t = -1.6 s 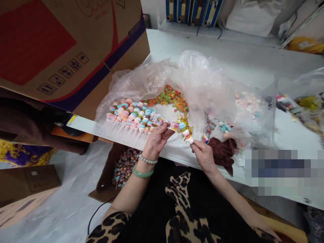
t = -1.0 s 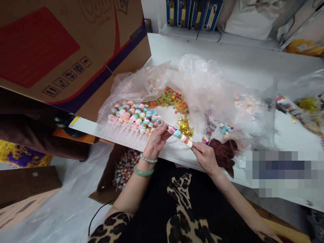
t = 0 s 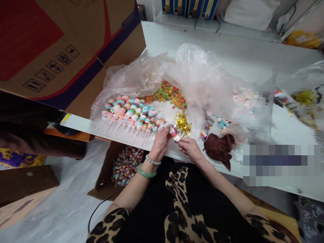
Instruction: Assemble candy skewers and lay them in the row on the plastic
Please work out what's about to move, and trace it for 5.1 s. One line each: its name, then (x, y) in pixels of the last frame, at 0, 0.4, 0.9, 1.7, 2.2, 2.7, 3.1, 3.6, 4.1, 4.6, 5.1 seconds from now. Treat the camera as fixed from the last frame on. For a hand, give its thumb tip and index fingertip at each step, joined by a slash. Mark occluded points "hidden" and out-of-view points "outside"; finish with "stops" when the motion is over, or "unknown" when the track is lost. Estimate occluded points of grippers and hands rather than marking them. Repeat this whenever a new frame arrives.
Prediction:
pastel candy skewer with white bottom marshmallow: (172, 132) (170, 130) (168, 127) (165, 126) (169, 132) (177, 125) (163, 123) (172, 122) (172, 122) (174, 124) (187, 138)
clear candy sleeve with colorful printed edge: (167, 127) (167, 127) (167, 126) (164, 125) (169, 131) (177, 124) (163, 122) (173, 120) (173, 121) (175, 122) (188, 137)
gold twist tie: hidden hidden hidden hidden hidden hidden (179, 115) (178, 120) (172, 130) (172, 132) (175, 141)
left hand: (170, 125)/(173, 126) (172, 126)/(174, 130) (173, 126)/(173, 132) (173, 125)/(177, 130) (180, 141)/(179, 144) (171, 137)/(170, 142) (161, 130)/(161, 136) (170, 129)/(167, 136) (171, 129)/(170, 135) (173, 131)/(170, 139) (176, 141)/(172, 149)
right hand: (179, 142)/(178, 145) (175, 139)/(173, 139) (178, 137)/(177, 139) (175, 141)/(172, 135) (175, 140)/(177, 145) (175, 123)/(177, 124) (181, 116)/(180, 115) (175, 128)/(174, 130) (173, 134)/(174, 134) (173, 135)/(176, 135) (173, 144)/(174, 142)

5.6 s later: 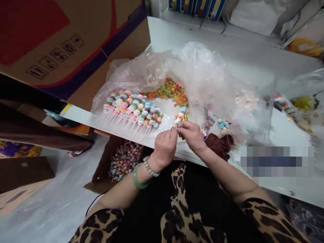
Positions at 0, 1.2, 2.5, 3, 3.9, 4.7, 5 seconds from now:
pastel candy skewer with blue bottom marshmallow: (158, 119) (158, 119) (158, 119) (165, 122) (171, 114) (175, 125) (173, 129)
clear candy sleeve with colorful printed edge: hidden (206, 123) (156, 143) (142, 146) (163, 124) (152, 114) (151, 116)
right hand: (174, 131)/(174, 137) (205, 129)/(211, 127) (162, 135)/(159, 135) (167, 137)/(166, 139) (174, 132)/(175, 134) (188, 141)/(187, 144) (189, 143)/(186, 146)

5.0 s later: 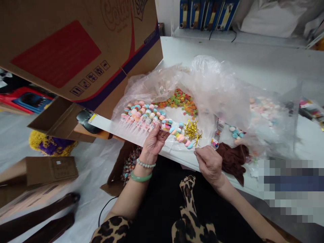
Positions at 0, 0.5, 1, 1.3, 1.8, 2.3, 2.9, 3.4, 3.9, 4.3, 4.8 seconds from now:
pastel candy skewer with blue bottom marshmallow: (181, 138) (180, 140) (177, 142) (177, 140) (176, 143) (177, 139) (176, 141) (175, 140) stops
clear candy sleeve with colorful printed edge: (160, 125) (162, 131) (162, 131) (166, 130) (163, 134) (163, 133) (162, 133) (164, 129) (165, 130) (162, 124) (163, 126)
left hand: (159, 125)/(160, 125) (163, 128)/(164, 130) (165, 129)/(167, 131) (169, 133)/(173, 135) (168, 137)/(169, 137) (168, 135)/(169, 137) (165, 132)/(166, 135) (166, 132)/(169, 135) (172, 135)/(174, 138) (164, 127)/(166, 128) (165, 130)/(165, 133)
right hand: (197, 153)/(194, 156) (193, 153)/(194, 156) (189, 154)/(191, 156) (187, 153)/(188, 157) (187, 155)/(187, 157) (189, 152)/(188, 155) (186, 151)/(187, 154) (183, 153)/(184, 155) (181, 154)/(181, 155) (182, 152)/(182, 153) (184, 151)/(184, 152)

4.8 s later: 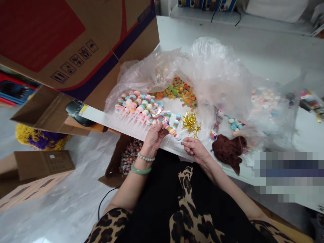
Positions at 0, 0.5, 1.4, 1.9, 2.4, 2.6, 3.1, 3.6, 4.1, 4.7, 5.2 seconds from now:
clear candy sleeve with colorful printed edge: (160, 118) (162, 121) (160, 122) (160, 124) (160, 125) (158, 125) (159, 125) (158, 125) (160, 126) (160, 126) (160, 123)
left hand: (163, 122)/(163, 125) (168, 124)/(168, 127) (164, 123)/(165, 121) (164, 124)/(168, 126) (160, 121)/(163, 122) (159, 121)/(160, 121) (161, 123)/(163, 125) (161, 123)/(164, 124) (165, 127)/(167, 129) (167, 127)/(168, 131) (163, 123)/(167, 125)
right hand: (183, 143)/(183, 145) (186, 142)/(185, 146) (179, 141)/(180, 142) (180, 143)/(182, 145) (182, 139)/(181, 142) (182, 138)/(181, 141) (180, 143)/(179, 144) (179, 142)/(180, 142) (182, 137)/(181, 143) (182, 135)/(181, 139) (177, 140)/(176, 143)

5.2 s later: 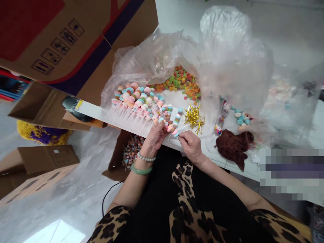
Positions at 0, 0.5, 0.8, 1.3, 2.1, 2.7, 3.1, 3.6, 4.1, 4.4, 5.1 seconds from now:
pastel candy skewer with blue bottom marshmallow: (170, 128) (170, 128) (170, 127) (170, 125) (170, 126) (175, 130) (174, 141) (175, 146) (175, 144) (181, 142) (183, 138)
clear candy sleeve with colorful printed edge: (160, 119) (159, 120) (160, 121) (166, 123) (167, 124) (172, 129) (172, 140) (173, 145) (175, 144) (181, 142) (183, 138)
left hand: (164, 120)/(168, 121) (157, 116)/(160, 117) (160, 119)/(162, 119) (169, 123)/(172, 126) (167, 115)/(170, 116) (173, 124)/(180, 127) (173, 134)/(176, 138) (173, 140)/(177, 145) (179, 143)/(179, 143) (186, 150)/(182, 146) (188, 154)/(185, 151)
right hand: (180, 137)/(178, 140) (181, 135)/(179, 138) (181, 136)/(179, 139) (178, 136)/(179, 138) (179, 136)/(181, 138) (180, 136)/(182, 143) (183, 150)/(186, 153) (183, 153)/(185, 155) (183, 156)/(182, 160) (188, 152)/(187, 155) (190, 152)/(186, 151)

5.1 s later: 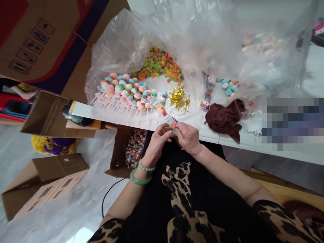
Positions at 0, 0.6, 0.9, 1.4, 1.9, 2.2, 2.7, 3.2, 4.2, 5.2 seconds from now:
pastel candy skewer with blue bottom marshmallow: (166, 116) (156, 118) (152, 119) (154, 120) (157, 120) (156, 123) (172, 117) (159, 115) (167, 112) (155, 138)
clear candy sleeve with colorful printed edge: (166, 116) (156, 118) (152, 119) (154, 120) (156, 119) (155, 121) (173, 116) (159, 113) (167, 110) (156, 140)
gold twist tie: hidden hidden hidden hidden hidden hidden hidden (188, 104) (165, 123) (143, 120)
left hand: (172, 130)/(171, 129) (170, 125)/(170, 133) (162, 120)/(167, 125) (161, 123)/(168, 127) (165, 119)/(171, 120) (170, 130)/(172, 130) (168, 128)/(168, 131) (156, 123)/(156, 131) (163, 121)/(164, 131) unknown
right hand: (176, 129)/(173, 131) (173, 129)/(168, 125) (169, 133)/(164, 134) (160, 128)/(166, 136) (166, 128)/(165, 132) (169, 130)/(172, 135) (168, 117)/(171, 116) (187, 109)/(186, 111) (165, 124)/(168, 121) (147, 126)/(148, 133)

